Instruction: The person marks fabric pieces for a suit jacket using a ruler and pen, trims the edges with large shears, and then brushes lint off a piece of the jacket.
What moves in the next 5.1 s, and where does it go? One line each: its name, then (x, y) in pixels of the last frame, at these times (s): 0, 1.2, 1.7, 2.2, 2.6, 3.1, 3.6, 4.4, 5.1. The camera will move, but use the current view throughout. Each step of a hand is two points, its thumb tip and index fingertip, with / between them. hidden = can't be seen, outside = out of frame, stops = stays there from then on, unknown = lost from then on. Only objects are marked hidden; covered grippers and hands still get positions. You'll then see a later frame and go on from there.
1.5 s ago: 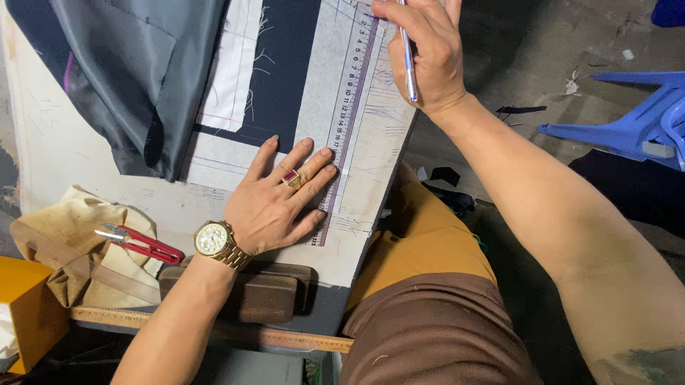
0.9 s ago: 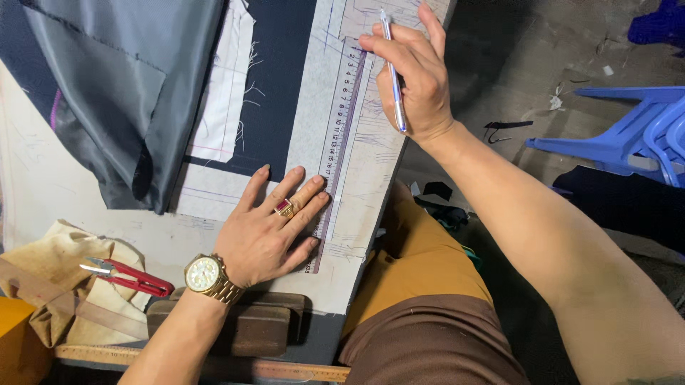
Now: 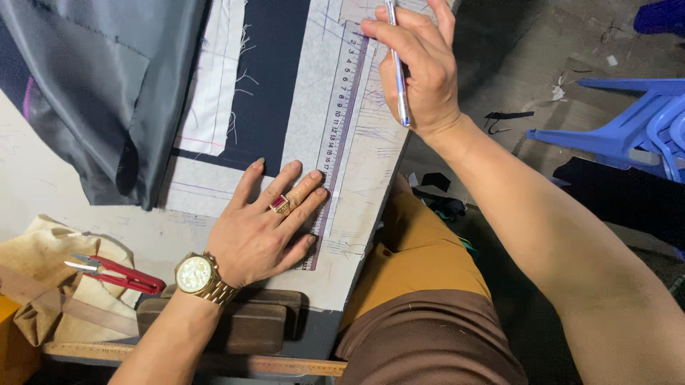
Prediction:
blue and clear ballpoint pen: (398, 64) (394, 56) (419, 187) (399, 156) (373, 219) (344, 276) (364, 228) (403, 114) (367, 52)
left hand: (317, 235)/(326, 190) (318, 193)/(338, 149) (320, 196)/(341, 151) (324, 189)/(338, 145) (328, 192)/(339, 144) (326, 186)/(339, 145) (327, 193)/(340, 145) (320, 195)/(343, 145) (343, 134)/(351, 84)
right hand: (398, 41)/(369, 28) (388, 42)/(359, 30) (386, 181)/(380, 192) (379, 149)/(363, 128) (345, 218)/(348, 215) (324, 268)/(330, 268) (338, 226)/(337, 224) (376, 108)/(374, 115) (361, 54)/(342, 40)

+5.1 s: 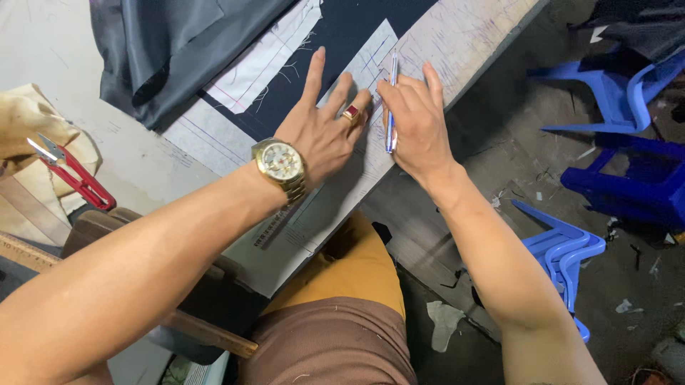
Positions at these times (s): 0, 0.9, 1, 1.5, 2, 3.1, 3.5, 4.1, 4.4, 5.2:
clear plastic ruler: (326, 160) (330, 161) (330, 161) (328, 162) (328, 162) (325, 165) (303, 181) (224, 223) (246, 207) (246, 207)
blue and clear ballpoint pen: (392, 103) (414, 145) (412, 146) (338, 224) (352, 202) (323, 261) (487, 145) outside outside outside
navy jacket panel with satin lining: (230, 27) (230, 27) (230, 27) (230, 27) (230, 27) (230, 27) (230, 27) (230, 27) outside outside
left hand: (345, 151)/(367, 119) (347, 147)/(370, 114) (351, 142)/(372, 112) (356, 146)/(365, 127) (347, 155)/(366, 131) (347, 147)/(369, 114) (311, 201)/(287, 176) (248, 222)/(221, 221) (227, 59)/(210, 33) (167, 64)/(154, 37)
right hand: (387, 101)/(379, 86) (395, 135)/(395, 134) (395, 135)/(395, 134) (324, 220)/(328, 225) (336, 198)/(343, 209) (310, 256)/(310, 261) (470, 140)/(467, 128) outside outside outside

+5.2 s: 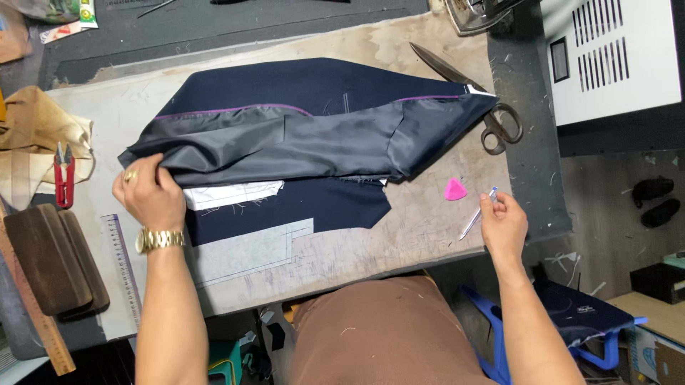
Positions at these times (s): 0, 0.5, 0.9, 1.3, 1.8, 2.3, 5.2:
navy jacket panel with satin lining: (305, 139) (308, 147) (310, 148) (312, 149) (315, 143) (307, 197) hidden
red clothes brush: hidden outside outside outside outside outside (409, 215)
left hand: (159, 172)/(163, 158) (182, 221)/(174, 204) (317, 112)/(323, 92) (362, 146)/(357, 138) (366, 93)/(362, 69) (368, 234)/(389, 217) (349, 239)/(343, 243)
right hand: (483, 197)/(492, 196) (454, 188)/(462, 180) (455, 202)/(470, 193) (460, 204)/(475, 195) (466, 199)/(482, 193) (406, 193)/(425, 162) unknown

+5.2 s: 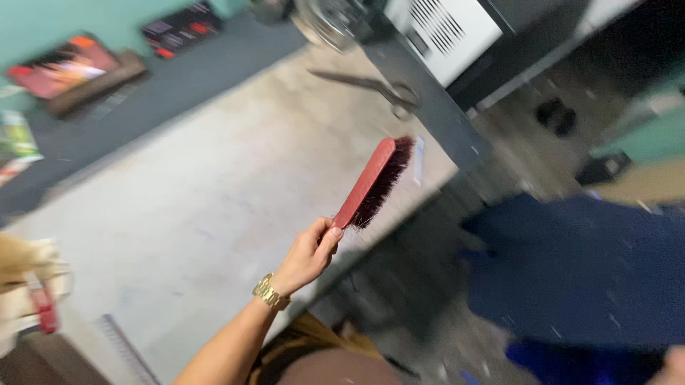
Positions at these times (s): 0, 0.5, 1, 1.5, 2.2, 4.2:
navy jacket panel with satin lining: hidden (667, 327) outside outside outside (164, 248)
red clothes brush: (369, 190) (418, 324) (455, 320) (542, 314) (581, 338) (54, 174)
left hand: (334, 228)/(331, 236) (427, 331)/(425, 337) (458, 335)/(456, 346) (523, 350)/(515, 353) (544, 381)/(540, 370) outside

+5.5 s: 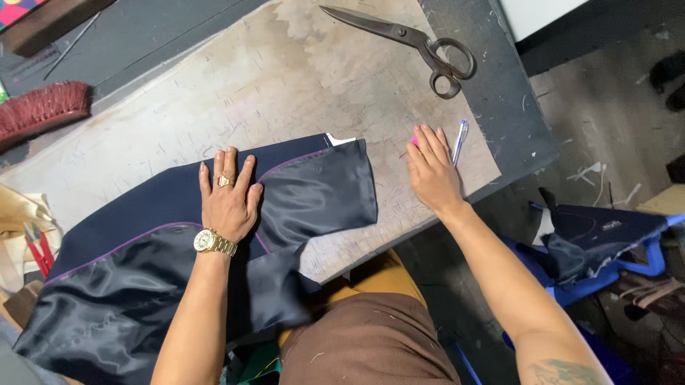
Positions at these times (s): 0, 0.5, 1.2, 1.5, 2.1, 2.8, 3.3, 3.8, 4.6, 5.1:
navy jacket panel with satin lining: (193, 251) (199, 258) (159, 251) (160, 241) (160, 241) (174, 251) (167, 257) outside (93, 214) (119, 218)
left hand: (259, 185)/(253, 157) (114, 215)/(94, 201) (259, 191)/(254, 159) (288, 185)/(286, 154) (289, 185)/(287, 154) (104, 201)/(89, 182) (42, 250)/(29, 223) outside (268, 214)/(256, 191) (266, 212)/(253, 191)
right hand: (404, 155)/(406, 143) (307, 148)/(303, 130) (291, 212)/(292, 196) (299, 176)/(298, 158) (321, 175)/(319, 159) (285, 150)/(284, 127) (275, 139)/(277, 136) (268, 130)/(222, 138) (295, 216)/(293, 207) (306, 127)/(303, 132)

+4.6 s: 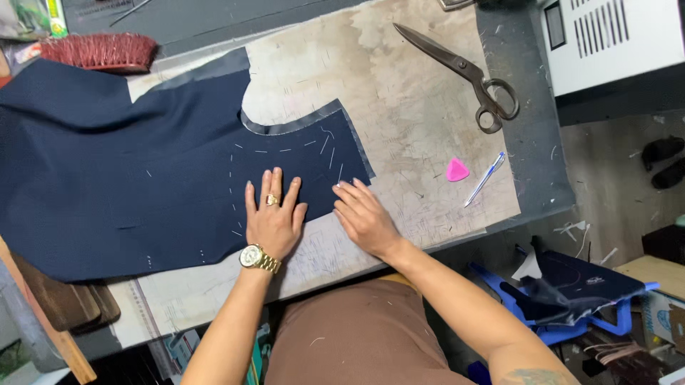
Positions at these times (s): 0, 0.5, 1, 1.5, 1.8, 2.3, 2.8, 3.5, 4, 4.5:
navy jacket panel with satin lining: (161, 166) (185, 175) (185, 175) (185, 175) (185, 175) (185, 175) (185, 175) (185, 175) (185, 175) (145, 179)
left hand: (305, 203)/(299, 178) (303, 200)/(296, 178) (299, 200)/(293, 181) (302, 198)/(294, 176) (302, 199)/(293, 178) (302, 199)/(293, 178) (300, 198)/(291, 177) (300, 199)/(291, 178) (299, 200)/(289, 178) (311, 215)/(300, 205)
right hand: (332, 210)/(332, 201) (360, 129)/(355, 133) (376, 84)/(367, 90) (341, 109)/(332, 109) (357, 138)/(356, 139) (336, 121)/(339, 125) (368, 179)/(365, 178) (491, 266)/(497, 244) (357, 127)/(352, 124) (333, 208)/(321, 186)

